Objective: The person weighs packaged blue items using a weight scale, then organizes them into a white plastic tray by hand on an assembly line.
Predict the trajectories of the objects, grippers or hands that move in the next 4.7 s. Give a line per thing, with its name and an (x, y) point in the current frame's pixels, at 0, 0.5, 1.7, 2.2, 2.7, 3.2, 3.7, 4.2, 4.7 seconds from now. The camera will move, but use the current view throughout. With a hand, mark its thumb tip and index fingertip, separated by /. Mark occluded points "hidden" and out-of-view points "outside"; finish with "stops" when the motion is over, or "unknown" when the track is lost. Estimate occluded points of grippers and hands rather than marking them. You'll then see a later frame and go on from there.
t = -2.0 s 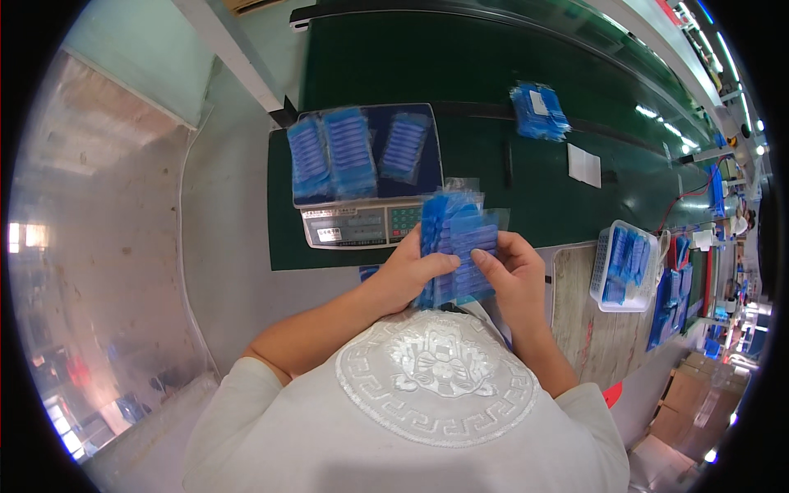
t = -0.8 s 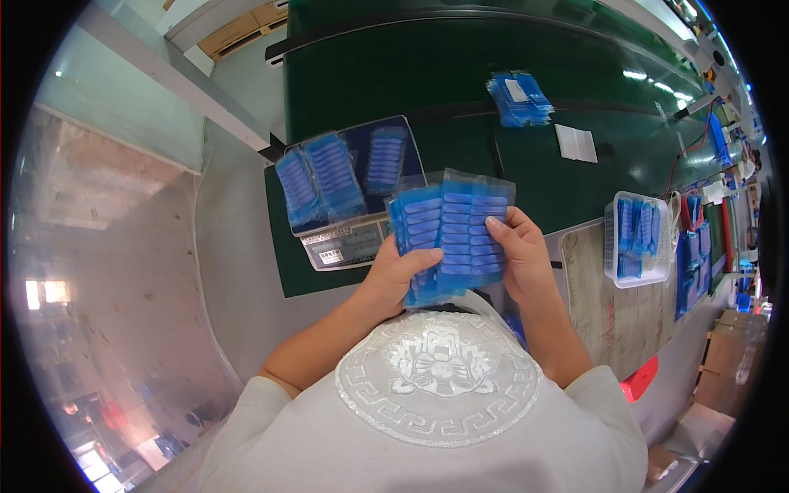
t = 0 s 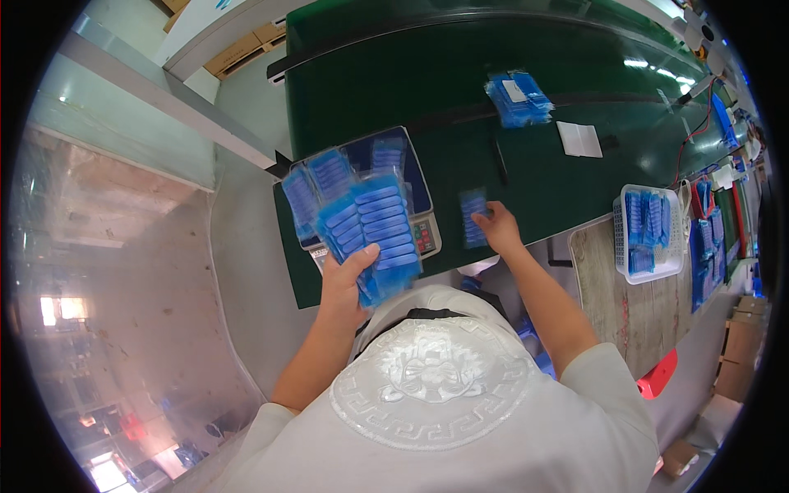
stack of blue plastic packets: (372, 237) (404, 233) (421, 234) (421, 236) (413, 229) (417, 235) (385, 242) (367, 247) (318, 241)
blue plastic packet: (473, 218) hidden hidden hidden (460, 210) (460, 210) (460, 210) (466, 215) (470, 217)
blue plastic packet: hidden (455, 222) (454, 224) (455, 225) (441, 218) (440, 228) (491, 207) (471, 211) (481, 214)
left hand: (378, 248)/(375, 219) (431, 247)/(423, 218) (432, 245)/(425, 216) (429, 243)/(421, 217) (423, 242)/(414, 216) (425, 245)/(415, 221) (390, 246)/(383, 228) (371, 254)/(362, 233) (318, 249)/(306, 227)
right hand: (474, 214)/(483, 210) (465, 222)/(452, 215) (468, 214)/(460, 212) (472, 212)/(467, 214) (439, 250)/(454, 208) (448, 238)/(452, 204) (489, 212)/(495, 203) (467, 223)/(493, 213) (475, 216)/(489, 212)

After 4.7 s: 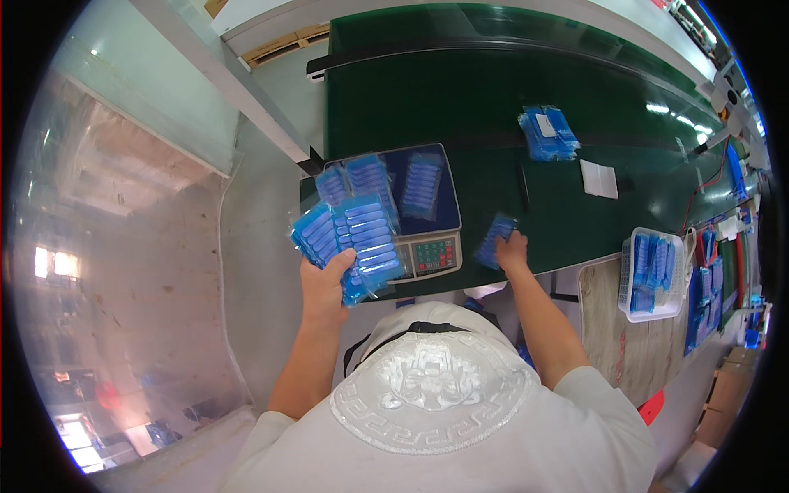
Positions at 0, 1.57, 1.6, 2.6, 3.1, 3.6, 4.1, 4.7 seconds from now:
stack of blue plastic packets: (351, 244) (371, 251) (371, 250) (350, 247) (375, 252) (413, 237) (432, 245) (424, 248)
blue plastic packet: (496, 240) (413, 250) (413, 248) (430, 206) (414, 188) hidden hidden hidden
blue plastic packet: (498, 239) (431, 240) (431, 239) (436, 202) (422, 180) stops
left hand: (352, 251)/(340, 228) (395, 254)/(386, 228) (396, 252)/(387, 227) (369, 240)/(366, 229) (385, 256)/(388, 227) (433, 254)/(422, 221) (447, 264)/(439, 228) (426, 249)/(443, 224)
right hand: (492, 241)/(505, 239) (440, 227)/(438, 230) (440, 227)/(438, 230) (443, 193)/(441, 196) (415, 257)/(417, 223) (434, 274)/(441, 230) (460, 250)/(457, 234) (504, 222)/(488, 220)

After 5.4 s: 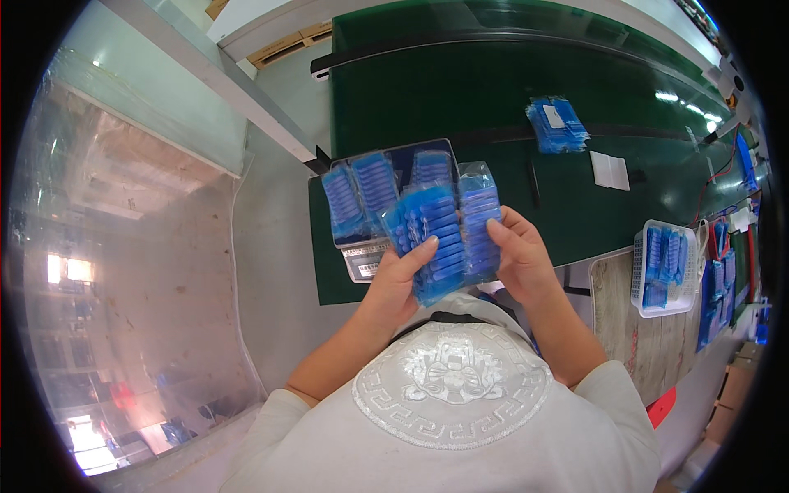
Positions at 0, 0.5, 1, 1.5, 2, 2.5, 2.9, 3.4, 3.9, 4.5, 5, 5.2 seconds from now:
left hand: (435, 236)/(444, 220) (440, 242)/(444, 225) (449, 249)/(443, 224) (439, 233)/(448, 221) (443, 243)/(445, 217) (442, 241)/(443, 217) (451, 250)/(448, 223) (435, 234)/(440, 218) (433, 236)/(435, 219) (440, 243)/(439, 219) (450, 247)/(438, 220) (458, 253)/(442, 218)
right hand: (493, 220)/(481, 216) (463, 238)/(461, 228) (471, 229)/(474, 208) (458, 234)/(475, 191) (449, 224)/(463, 188) (451, 233)/(457, 193) (455, 239)/(457, 194) (448, 263)/(456, 217) (457, 264)/(451, 229) (470, 268)/(456, 231) (474, 272)/(456, 236) (468, 245)/(461, 211)

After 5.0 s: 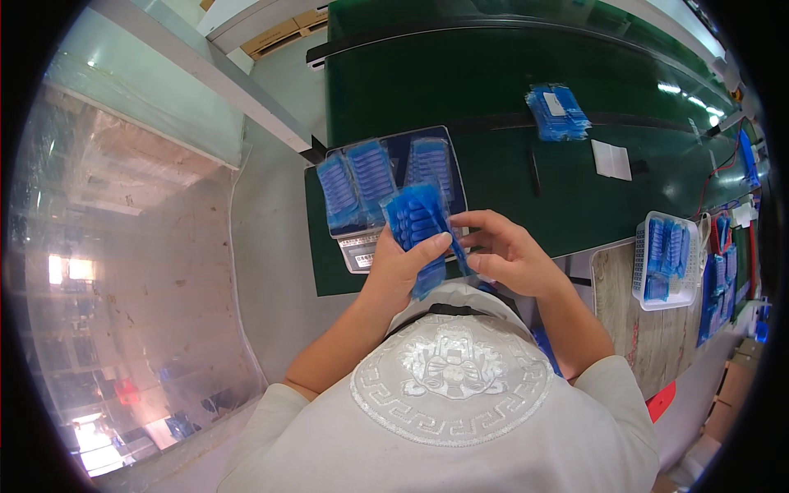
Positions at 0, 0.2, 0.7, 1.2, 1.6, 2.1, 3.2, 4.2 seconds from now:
stack of blue plastic packets: (419, 232) (427, 230) (416, 237) (359, 247) (350, 253) (391, 241) (406, 238) (322, 263)
blue plastic packet: (457, 246) (463, 246) (465, 212) (454, 150) (423, 167) (425, 161) (425, 161) hidden
blue plastic packet: hidden hidden hidden hidden hidden (446, 226) (443, 223) (430, 166)
left hand: (446, 238)/(435, 210) (455, 244)/(439, 208) (423, 238)/(420, 212) (360, 247)/(357, 226) (351, 250)/(349, 230) (398, 238)/(404, 219) (423, 244)/(417, 222) (325, 250)/(331, 238)
right hand: (472, 264)/(453, 226) (465, 235)/(458, 201) (469, 210)/(452, 201) (456, 169)/(467, 145) (425, 198)/(442, 164) (449, 213)/(448, 213) (444, 214)/(444, 206) (480, 226)/(485, 212)

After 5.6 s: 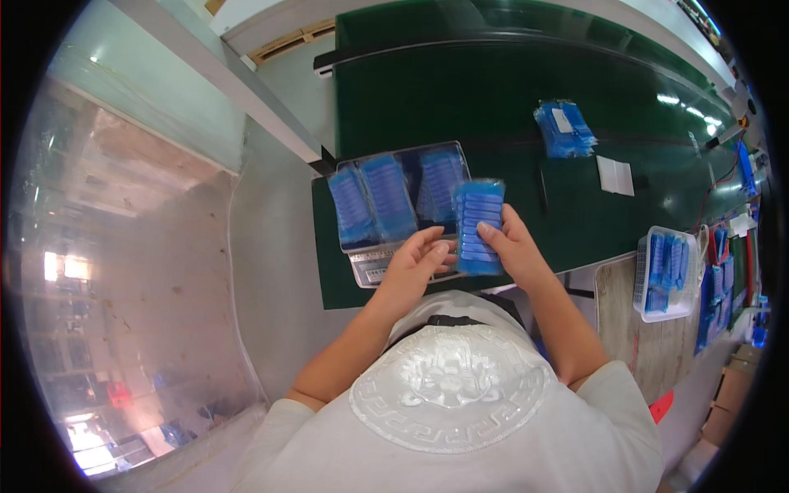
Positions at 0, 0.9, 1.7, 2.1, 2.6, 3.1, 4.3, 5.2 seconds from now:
stack of blue plastic packets: (480, 227) (465, 183) (439, 185) stops
second stack of blue plastic packets: (677, 263) (677, 263) (677, 263) (677, 263) (677, 263) (675, 255) (696, 256) (572, 267)
left hand: (441, 245)/(439, 227) (445, 201)/(419, 185) (442, 203)/(436, 175) (447, 403)/(464, 400) (596, 401)/(615, 394) (637, 386)/(644, 371) (624, 345)/(625, 330) (552, 254)/(554, 241)
right hand: (481, 225)/(478, 213) (468, 187)/(471, 170) (461, 201)/(472, 182) (552, 290)/(549, 285) (683, 283)/(682, 282) (669, 259)/(667, 258) (698, 256)/(694, 252) (563, 265)/(543, 242)

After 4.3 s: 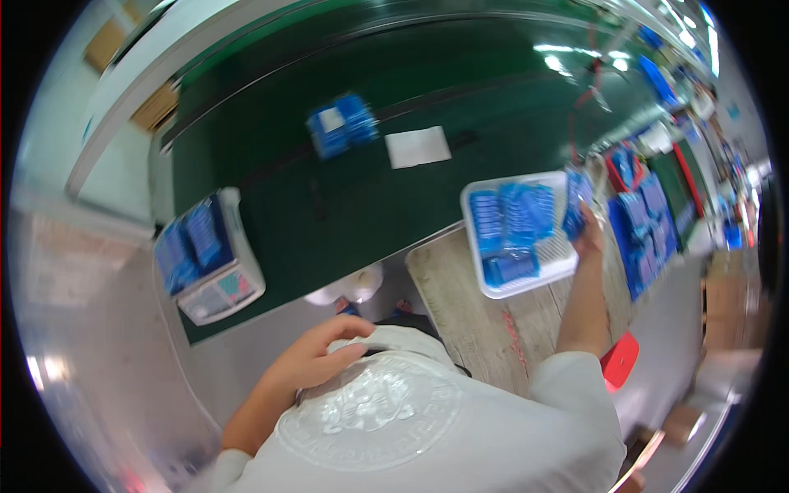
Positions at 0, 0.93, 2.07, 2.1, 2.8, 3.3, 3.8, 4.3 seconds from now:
second stack of blue plastic packets: (576, 203) (270, 283) (176, 307) (175, 308) (166, 314) (155, 309) (156, 308) (161, 300)
left hand: (366, 358)/(377, 338) (257, 274)/(276, 259) (180, 299)/(200, 287) (179, 299)/(201, 286) (168, 297)/(187, 287) (147, 298)/(181, 284) (143, 291)/(180, 267) (142, 292)/(176, 269)
right hand: (581, 202)/(575, 200) (267, 283)/(282, 261) (187, 332)/(205, 278) (183, 334)/(203, 279) (186, 343)/(190, 292) (182, 343)/(180, 290) (181, 316)/(180, 284) (184, 301)/(193, 289)

